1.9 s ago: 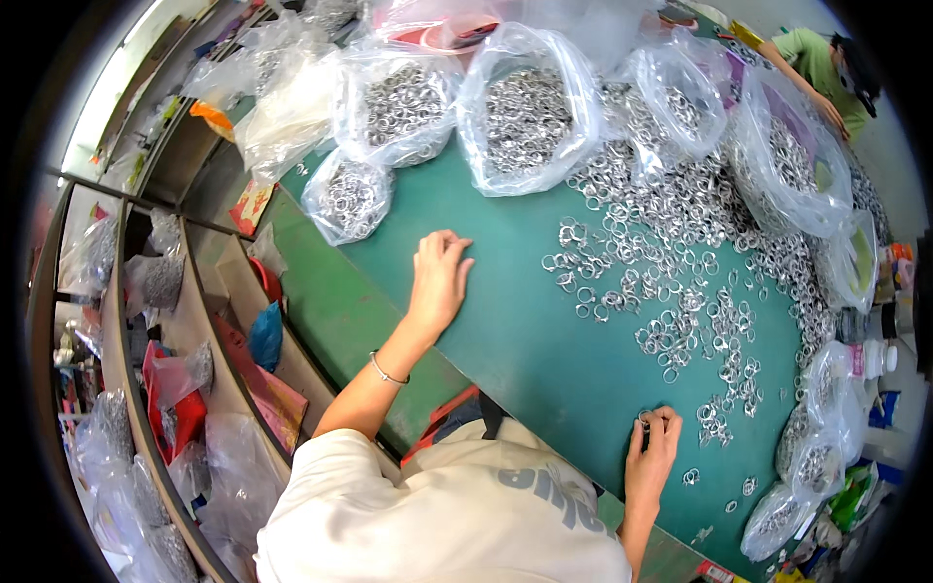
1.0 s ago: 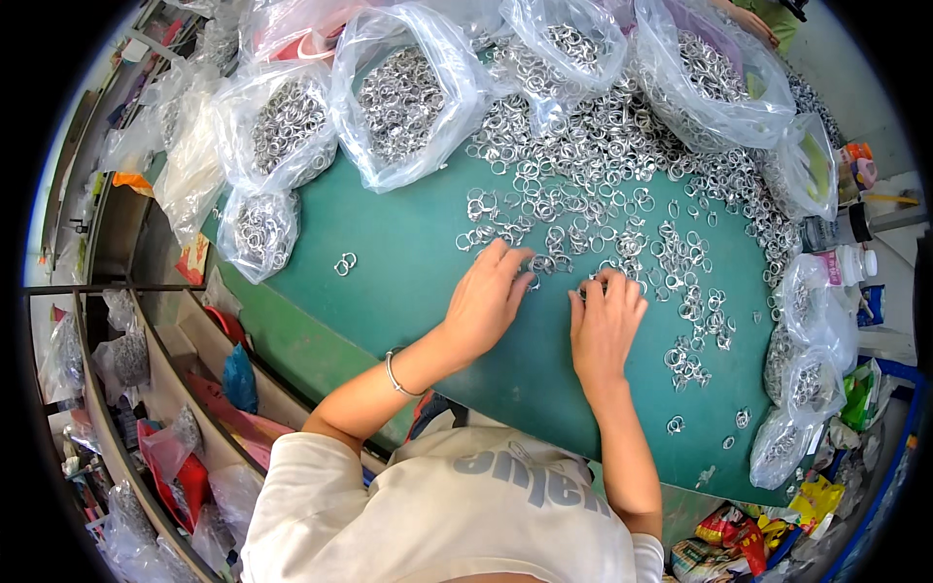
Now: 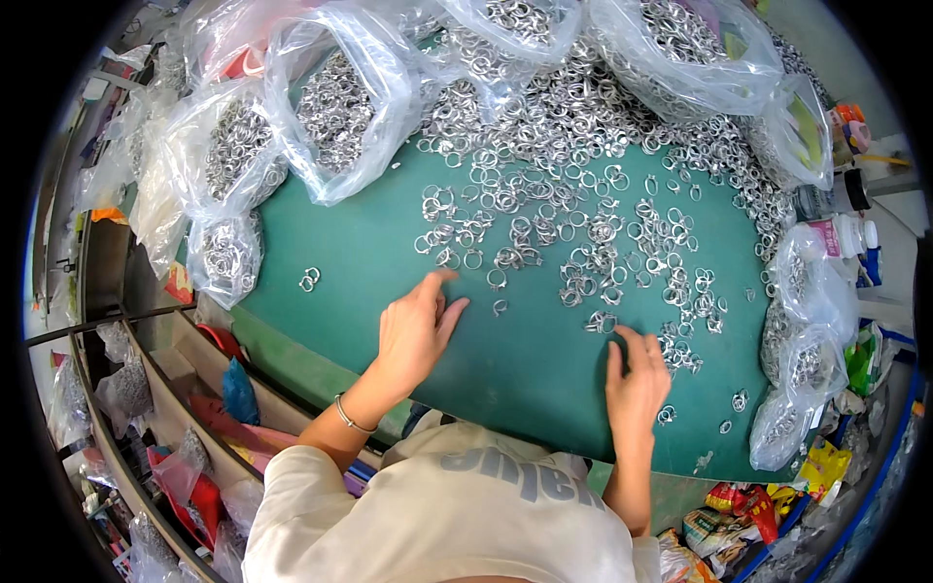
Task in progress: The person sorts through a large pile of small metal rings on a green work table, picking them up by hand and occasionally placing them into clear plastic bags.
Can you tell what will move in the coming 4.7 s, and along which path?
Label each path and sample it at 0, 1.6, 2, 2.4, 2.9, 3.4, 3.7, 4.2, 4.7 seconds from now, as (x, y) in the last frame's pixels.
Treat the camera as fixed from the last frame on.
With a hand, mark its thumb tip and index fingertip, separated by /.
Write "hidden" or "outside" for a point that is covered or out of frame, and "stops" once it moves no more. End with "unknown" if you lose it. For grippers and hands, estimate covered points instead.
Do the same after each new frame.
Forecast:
left hand: (462, 302)/(456, 273) (498, 397)/(522, 390) (502, 346)/(533, 333) (536, 309)/(566, 291) (616, 340)/(641, 330) (603, 355)/(646, 344) (580, 355)/(629, 344) (468, 348)/(488, 336) (340, 292)/(321, 263)
right hand: (613, 345)/(618, 329) (515, 316)/(534, 266) (610, 347)/(614, 324) (687, 411)/(705, 393) (686, 389)/(693, 376) (677, 386)/(689, 368) (667, 389)/(683, 372) (593, 397)/(605, 374) (609, 390)/(613, 374)

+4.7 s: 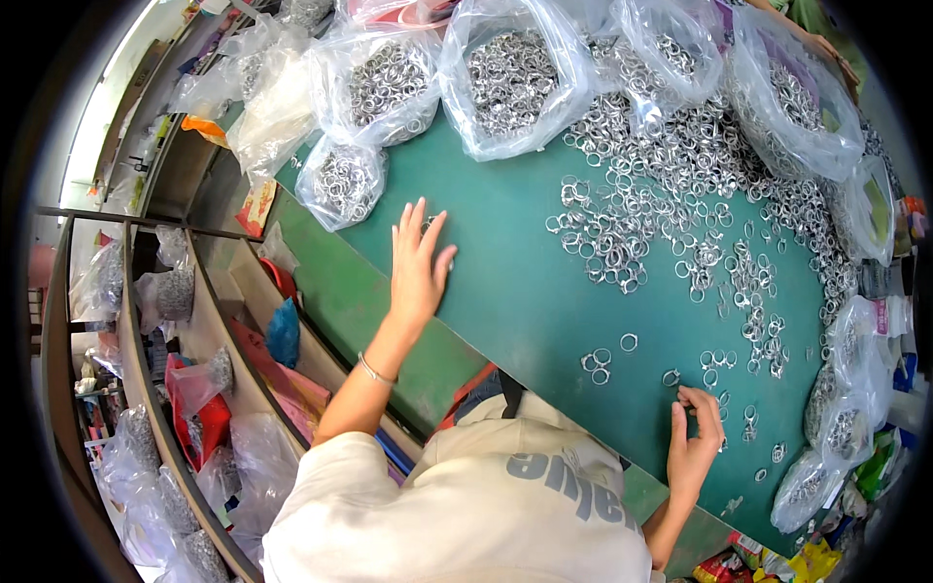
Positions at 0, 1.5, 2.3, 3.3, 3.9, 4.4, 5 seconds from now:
silver ring: hidden hidden hidden hidden hidden (717, 417) (755, 470)
left hand: (449, 251)/(441, 217) (651, 360)/(682, 332) (687, 370)/(714, 358) (700, 346)/(713, 338) (679, 358)/(695, 358) (667, 409)/(677, 405) (677, 406)/(696, 393)
right hand: (677, 406)/(684, 391) (757, 378)/(768, 357) (733, 397)/(742, 377) (722, 400)/(730, 390) (717, 424)/(727, 408) (716, 424)/(723, 416) (756, 474)/(764, 469)

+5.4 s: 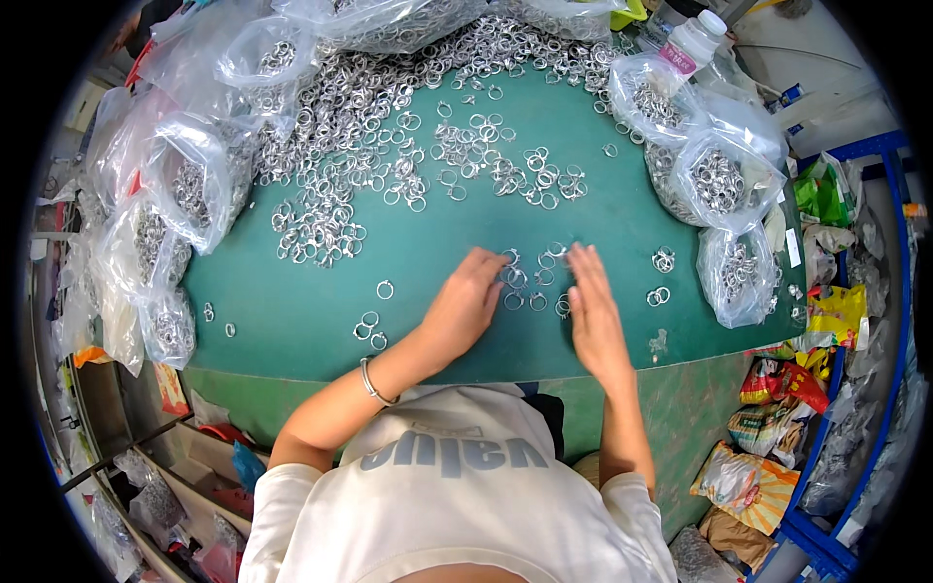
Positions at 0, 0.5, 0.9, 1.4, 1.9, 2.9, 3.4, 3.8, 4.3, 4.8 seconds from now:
silver ring: hidden hidden hidden (491, 198) (484, 207) (487, 295) (463, 291) (451, 283) (430, 265) (453, 258)
silver ring: hidden hidden hidden hidden hidden hidden (518, 259) (547, 189) outside hidden
left hand: (495, 283)/(508, 259) (485, 274)/(504, 261) (504, 212)/(507, 175) (490, 205)/(492, 198) (480, 219)/(472, 226) (475, 255)/(505, 274) (464, 291)/(482, 267) (449, 287)/(463, 266) (432, 269)/(444, 246) (438, 254)/(457, 246)
right hand: (574, 288)/(572, 255) (573, 279)/(555, 258) (551, 204)/(553, 167) (595, 186)/(592, 163) (560, 229)/(556, 199) (509, 278)/(501, 268) (526, 261)/(523, 251) (543, 186)/(533, 181) outside (460, 269)/(438, 233)

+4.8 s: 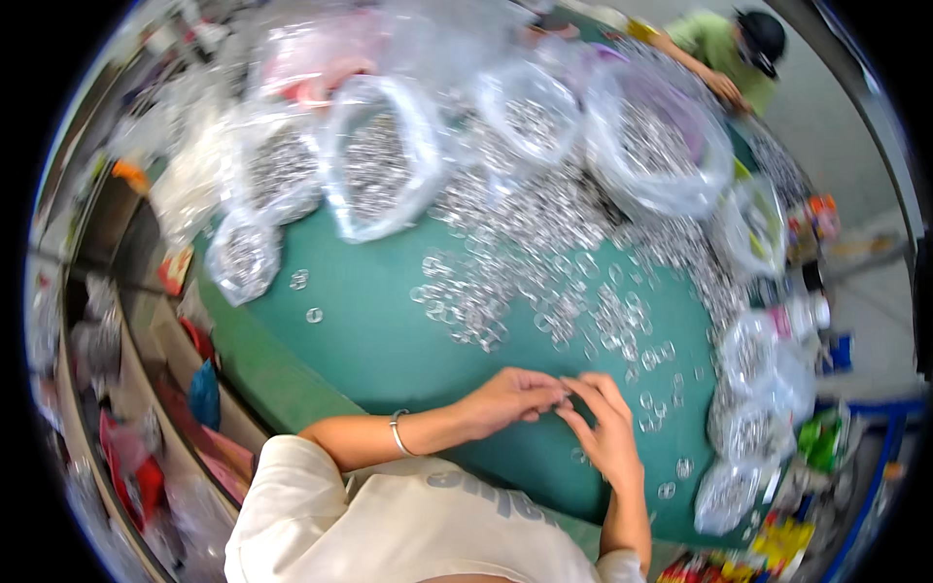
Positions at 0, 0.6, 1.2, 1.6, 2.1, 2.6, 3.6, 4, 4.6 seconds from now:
silver ring: (563, 399) (427, 261) hidden hidden hidden hidden hidden hidden hidden
left hand: (556, 392)/(569, 390) (415, 259)/(418, 245) (249, 256)/(246, 248) (258, 257)/(249, 256) (305, 216)/(300, 214) (556, 178)/(558, 164) (596, 365)/(607, 348) (613, 355)/(612, 350) (622, 393)/(628, 385)
right hand: (566, 413)/(571, 381) (583, 429)/(583, 412) (591, 428)/(591, 416) (593, 433)/(593, 418) (588, 433)/(590, 418) (623, 435)/(633, 419) (649, 335)/(649, 322) (663, 397)/(666, 390) (648, 406)/(656, 404)

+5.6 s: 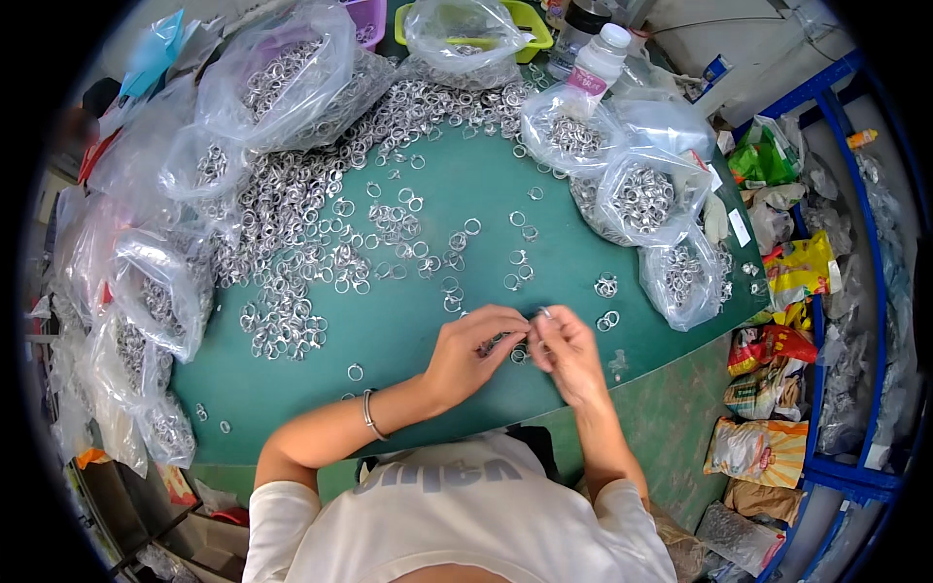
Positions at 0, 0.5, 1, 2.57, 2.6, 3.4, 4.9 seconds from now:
left hand: (516, 334)/(523, 323) (480, 333)/(490, 322) (474, 338)/(483, 325) (461, 341)/(470, 331) (461, 341)/(469, 331) (458, 346)/(469, 337) (458, 352)/(467, 343)
right hand: (543, 314)/(539, 321) (635, 289)/(635, 310) (618, 305)/(622, 305) (637, 318)/(635, 314) (639, 317)/(637, 313) (608, 311)/(608, 308) (610, 265)/(599, 268)

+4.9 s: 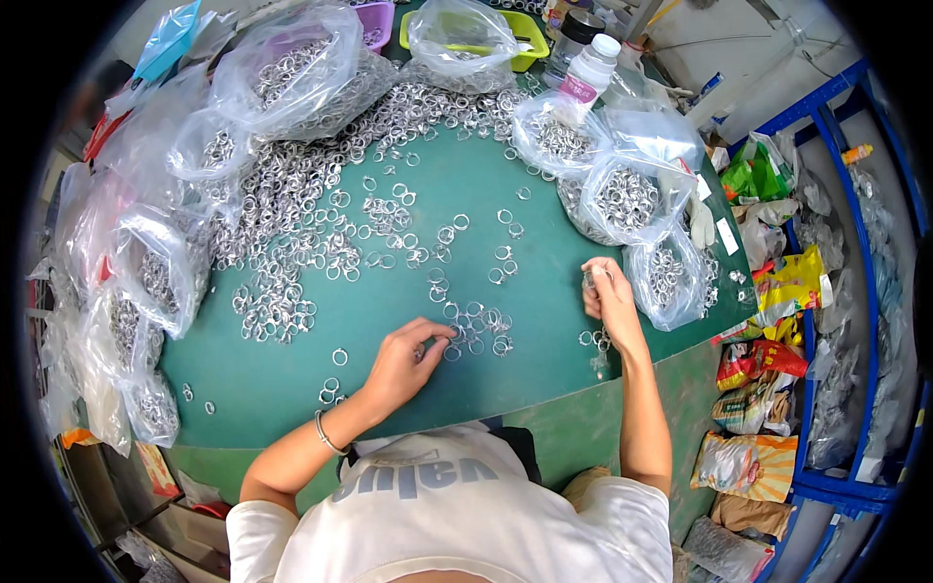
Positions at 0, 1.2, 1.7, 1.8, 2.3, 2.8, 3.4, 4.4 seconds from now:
small bunch of silver rings: (593, 277) (487, 325) (487, 315) (487, 314) (492, 319) (480, 289) (503, 29) hidden
left hand: (443, 343)/(452, 335) (482, 318)/(482, 308) (479, 310)/(482, 299) (477, 314)/(481, 298) (464, 305)/(473, 291) (455, 289)/(462, 272) (400, 273)/(417, 271) (417, 317)/(421, 307)
right hand: (595, 266)/(584, 268) (488, 339)/(463, 317) (496, 312)/(475, 309) (496, 307)/(476, 304) (490, 289)/(471, 296) (489, 273)/(474, 284) (494, 28)/(500, 33) (447, 296)/(441, 293)

